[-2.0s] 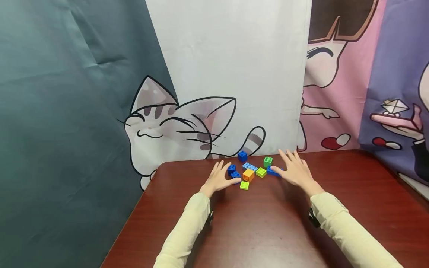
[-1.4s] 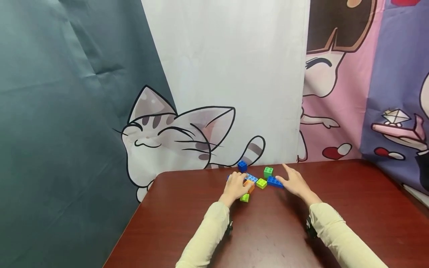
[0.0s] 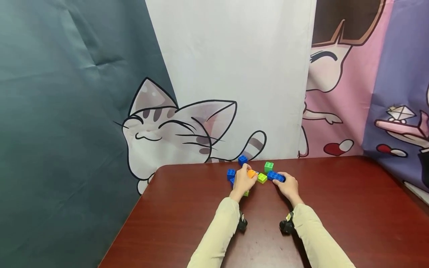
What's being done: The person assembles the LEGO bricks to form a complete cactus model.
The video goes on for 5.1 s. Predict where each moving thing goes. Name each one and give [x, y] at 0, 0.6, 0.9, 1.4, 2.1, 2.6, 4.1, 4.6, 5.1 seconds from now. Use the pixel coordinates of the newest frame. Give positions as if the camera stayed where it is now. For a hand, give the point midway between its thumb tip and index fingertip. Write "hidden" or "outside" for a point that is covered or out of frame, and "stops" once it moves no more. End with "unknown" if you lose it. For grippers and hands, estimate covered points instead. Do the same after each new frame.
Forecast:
orange square brick: [251, 174] [250, 187] [253, 196] [251, 199] [251, 195] [251, 196] [251, 200] stops
long dark blue brick: [276, 176] [280, 176] [280, 174] [284, 176] [275, 181] [264, 184] [254, 190] stops
left hand: [254, 173] [254, 188] [257, 196] [254, 198] [254, 195] stops
right hand: [277, 177] [280, 177] [280, 175] [281, 176] [272, 175] [261, 179] [252, 188] stops

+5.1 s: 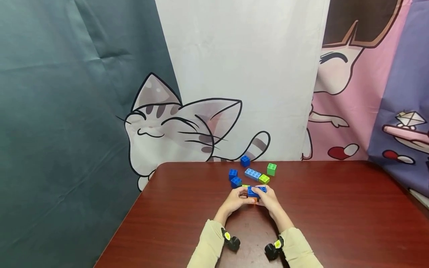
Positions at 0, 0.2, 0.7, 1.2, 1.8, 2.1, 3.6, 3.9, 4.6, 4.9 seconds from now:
right hand: [254, 189] [254, 189] [254, 190] [256, 188] [266, 183] [272, 176] [277, 169] [276, 170] [267, 176] [266, 179]

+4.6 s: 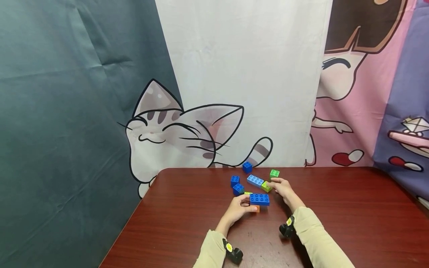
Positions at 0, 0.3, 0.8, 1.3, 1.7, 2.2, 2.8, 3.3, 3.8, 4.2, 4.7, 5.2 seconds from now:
lime green square brick: [267, 186] [267, 186] [267, 185] [266, 185] [269, 184] [269, 179] [267, 172] [263, 177] [258, 181] [257, 185] [257, 190] [255, 194]
right hand: [270, 182] [268, 185] [267, 186] [267, 187] [269, 184] [270, 179] [267, 172] [262, 177] [257, 181] [256, 186] [256, 191] [254, 194]

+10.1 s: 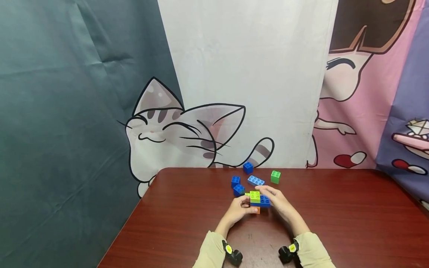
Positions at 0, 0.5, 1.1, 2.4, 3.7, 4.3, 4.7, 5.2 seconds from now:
long light blue brick: [256, 181] [256, 181] [256, 181] [258, 180] [258, 177] [253, 184] [250, 188] [250, 190]
right hand: [258, 188] [270, 186] [265, 182] [261, 183] [261, 179] [255, 185] [252, 189] [252, 191]

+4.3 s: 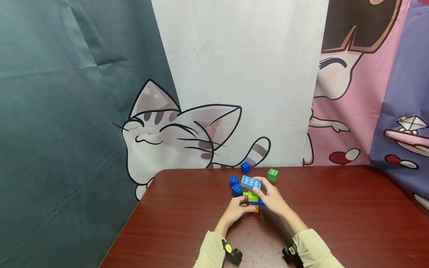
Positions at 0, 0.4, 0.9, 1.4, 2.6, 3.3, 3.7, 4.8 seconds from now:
long light blue brick: [251, 182] [248, 186] [248, 188] stops
right hand: [253, 184] [250, 188] [250, 190] [251, 191] stops

